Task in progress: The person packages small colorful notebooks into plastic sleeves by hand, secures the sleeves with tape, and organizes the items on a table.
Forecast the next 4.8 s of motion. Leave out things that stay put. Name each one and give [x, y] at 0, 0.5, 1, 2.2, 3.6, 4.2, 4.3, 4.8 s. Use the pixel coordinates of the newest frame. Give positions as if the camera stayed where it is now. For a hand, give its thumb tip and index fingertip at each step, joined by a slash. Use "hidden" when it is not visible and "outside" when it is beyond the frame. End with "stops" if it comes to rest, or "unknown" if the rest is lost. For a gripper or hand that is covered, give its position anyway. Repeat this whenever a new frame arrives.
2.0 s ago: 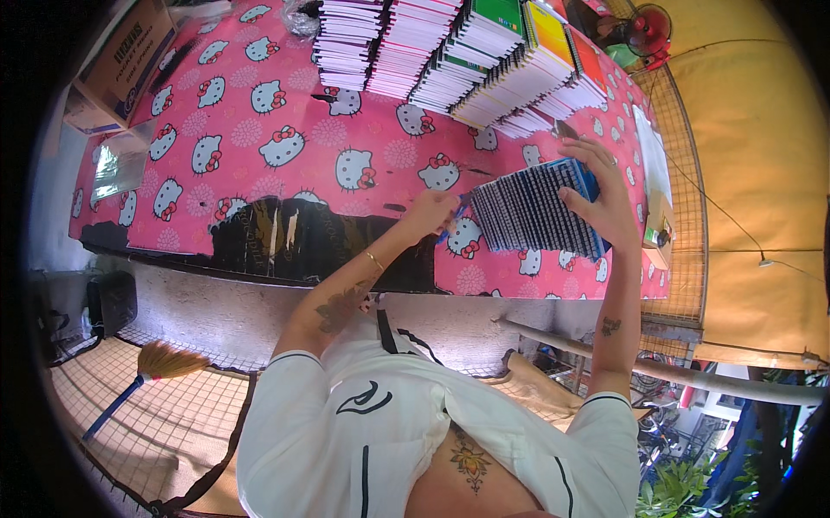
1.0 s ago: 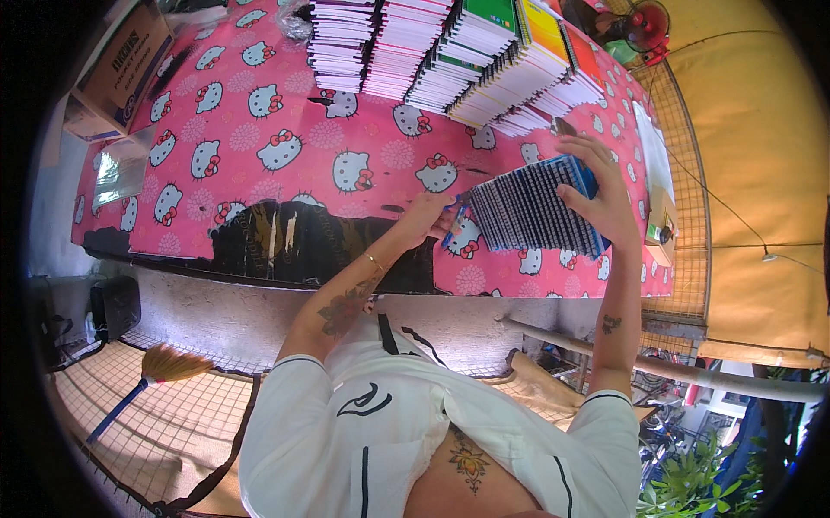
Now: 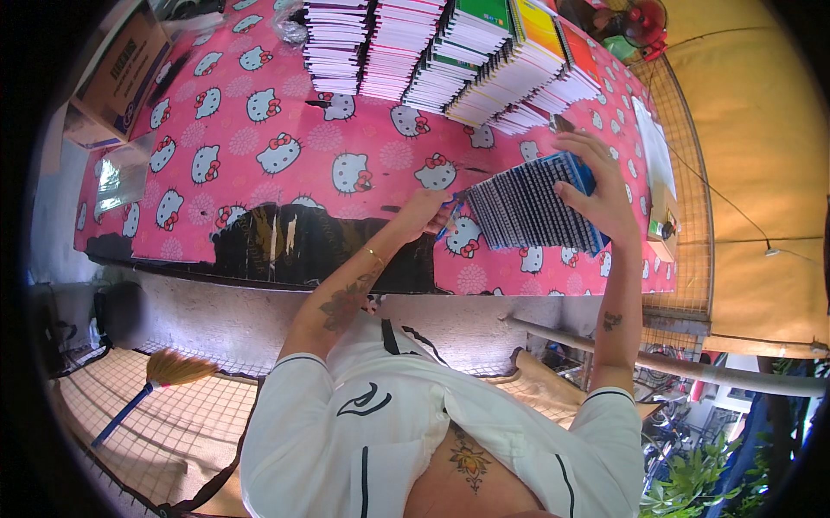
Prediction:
stack of blue spiral notebooks: [534, 202] [534, 202] [543, 200] [547, 202] [546, 196] stops
right hand: [562, 187]/[560, 145] [656, 177]/[652, 140] [475, 238]/[525, 242] [477, 233]/[513, 243] [472, 234]/[519, 242] stops

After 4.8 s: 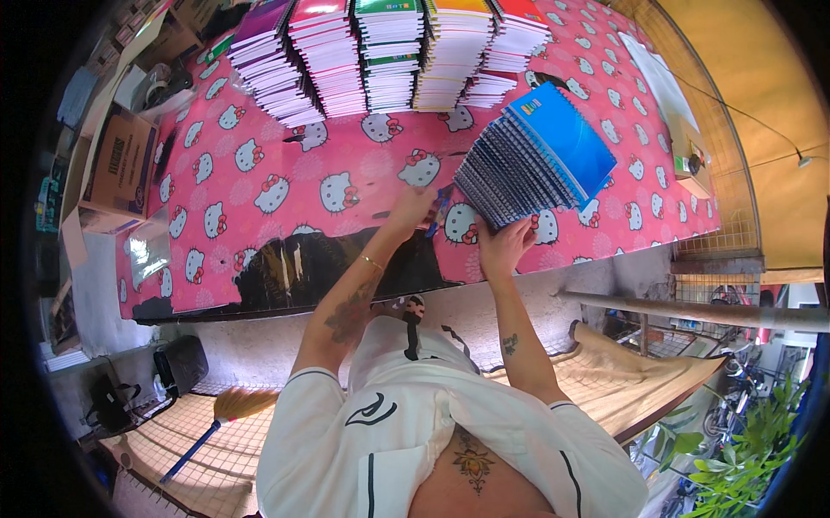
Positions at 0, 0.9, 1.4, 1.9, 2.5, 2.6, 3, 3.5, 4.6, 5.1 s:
stack of blue spiral notebooks: [534, 158] [546, 159] [584, 131] [593, 77] [564, 40] [560, 36] [560, 36] [560, 36] hidden hidden
blue-handled pliers: [440, 207] [377, 181] [377, 181] [377, 181] [377, 181] [377, 181] [347, 191] [202, 173] [212, 171] [212, 171]
empty cardboard box: [114, 166] [114, 166] [114, 166] [114, 166] [114, 166] [114, 166] [114, 166] [114, 166] hidden [104, 301]
left hand: [436, 192]/[438, 201] [451, 199]/[451, 196] [511, 161]/[512, 169] [523, 105]/[530, 115] [497, 125]/[498, 126] [488, 147]/[482, 141] [354, 211]/[344, 200] [202, 178]/[197, 171] unknown
right hand: [477, 219]/[532, 211] [540, 214]/[529, 204] [564, 195]/[548, 188] [565, 140]/[554, 141] [539, 100]/[532, 102] [539, 102]/[534, 102] [411, 184]/[411, 166] [262, 238]/[258, 226] [147, 237]/[143, 221] [121, 226]/[119, 211]

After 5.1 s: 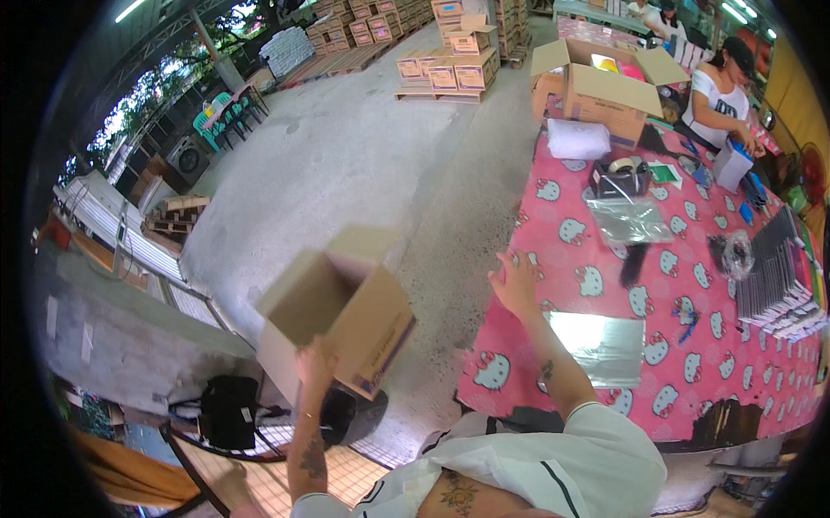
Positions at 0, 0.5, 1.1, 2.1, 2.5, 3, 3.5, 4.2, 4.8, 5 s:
empty cardboard box: [340, 317] [342, 292] [492, 107] [492, 107] [492, 107] [492, 107] [492, 107] [494, 102] [429, 48] [437, 44]
left hand: [334, 354]/[320, 338] [346, 302]/[339, 293] [476, 66]/[476, 48] [398, 277]/[406, 270] [416, 212]/[417, 210] [394, 180]/[393, 185] [420, 124]/[421, 128] [437, 112]/[434, 112] [424, 53]/[418, 58] [416, 31]/[415, 35]
right hand: [496, 276]/[504, 255] [489, 287]/[507, 263] [497, 294]/[509, 278] [500, 281]/[508, 267] [455, 238]/[460, 235] [468, 138]/[469, 142] [483, 115]/[484, 124] [487, 95]/[489, 99] [423, 24]/[422, 26] [428, 32]/[427, 32]

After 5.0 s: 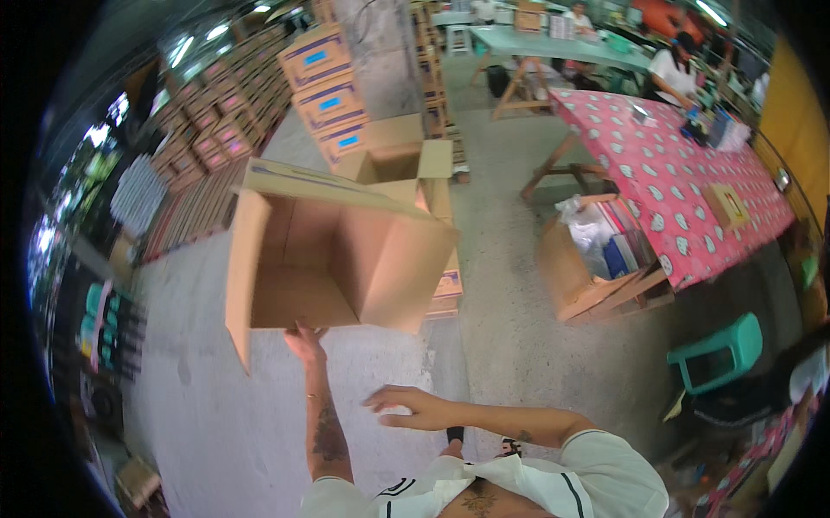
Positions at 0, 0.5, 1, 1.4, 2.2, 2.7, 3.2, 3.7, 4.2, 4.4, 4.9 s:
empty cardboard box: [337, 253] [340, 142] stops
left hand: [292, 316]/[292, 314] [447, 269]/[450, 258] [374, 411]/[368, 404] outside/[474, 512] outside outside unknown
right hand: [382, 426]/[365, 406] [488, 404]/[488, 399] [524, 511]/[524, 507] outside outside unknown

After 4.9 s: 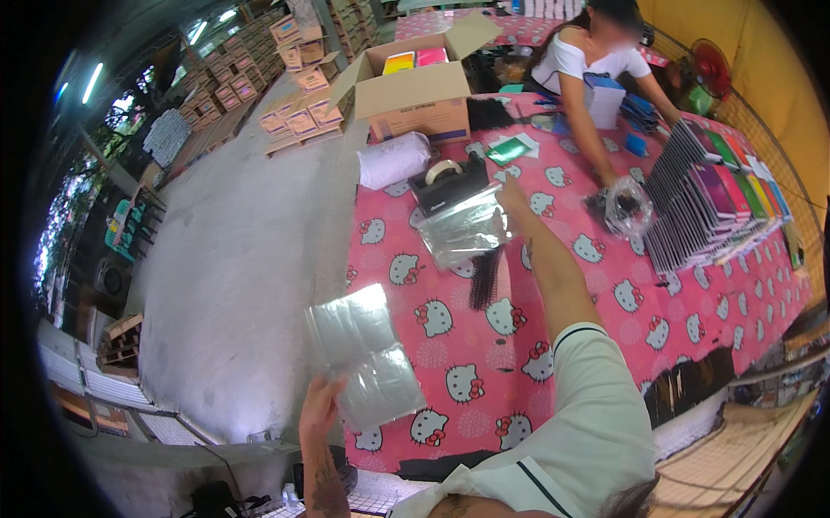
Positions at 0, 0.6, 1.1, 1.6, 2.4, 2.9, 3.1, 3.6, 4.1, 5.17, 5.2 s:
stack of small clear plastic sleeves: [366, 356] [398, 269] stops
large clear plastic sheets: [464, 227] [576, 202] [716, 391] [738, 390] [722, 343] [704, 345] [682, 398] [687, 455] [779, 303] [663, 355] [651, 360]
black tape dispenser: [447, 183] [446, 181] [494, 187] [619, 304] [577, 338] [550, 279] [539, 274] [539, 274] [539, 274] [546, 278] [531, 286]
left hand: [344, 374]/[348, 362] [434, 202]/[400, 176] [470, 211]/[469, 164] [616, 282]/[645, 268] [594, 390]/[587, 371] [613, 341]/[606, 318] [669, 387]/[676, 363] [697, 376]/[696, 372] [779, 294]/[781, 289] [566, 324]/[528, 320] [564, 325]/[527, 320]
right hand: [498, 191]/[508, 172] [650, 217]/[651, 205] [750, 422]/[753, 417] [767, 412]/[769, 408] [757, 361]/[760, 352] [737, 347]/[739, 336] [720, 371]/[721, 356] [746, 400]/[744, 394] [750, 426]/[748, 423] [689, 345]/[679, 339] [681, 350]/[672, 342]

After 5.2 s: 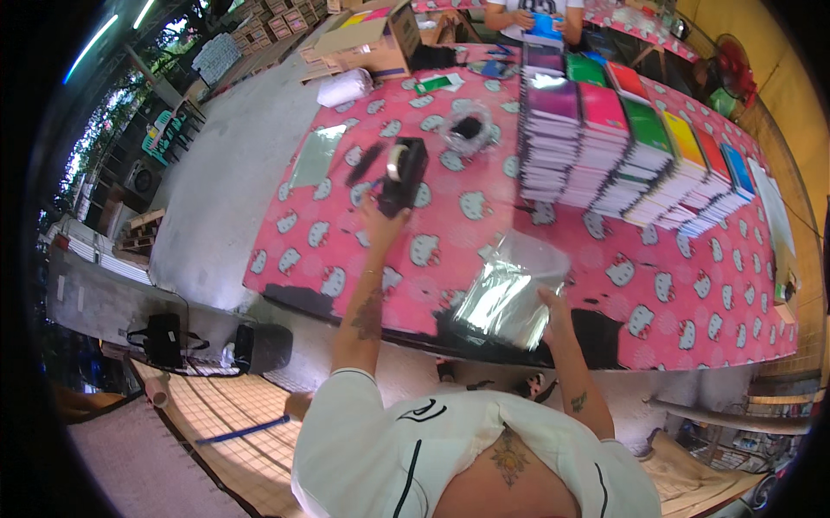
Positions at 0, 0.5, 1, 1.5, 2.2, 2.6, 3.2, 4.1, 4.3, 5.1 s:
large clear plastic sheets: [511, 290] [452, 260] [451, 255] [455, 257] [457, 241] [470, 269] [463, 243] [461, 239] [450, 240] [456, 244]
black tape dispenser: [402, 175] [386, 165] stops
left hand: [415, 210]/[379, 191] [398, 201]/[376, 187] [464, 280]/[467, 270] [467, 276]/[470, 269] [407, 193]/[407, 192] [452, 208]/[456, 195] [448, 188]/[458, 180] [417, 110]/[424, 96] [423, 211]/[433, 201] [427, 319]/[434, 307]
right hand: [544, 291]/[540, 281] [474, 270]/[471, 262] [480, 281]/[476, 275] [478, 279]/[475, 275] [489, 298]/[496, 293] [479, 313]/[492, 311] [602, 335]/[600, 332] [419, 302]/[424, 290] [429, 296]/[433, 285] [467, 204]/[466, 181]

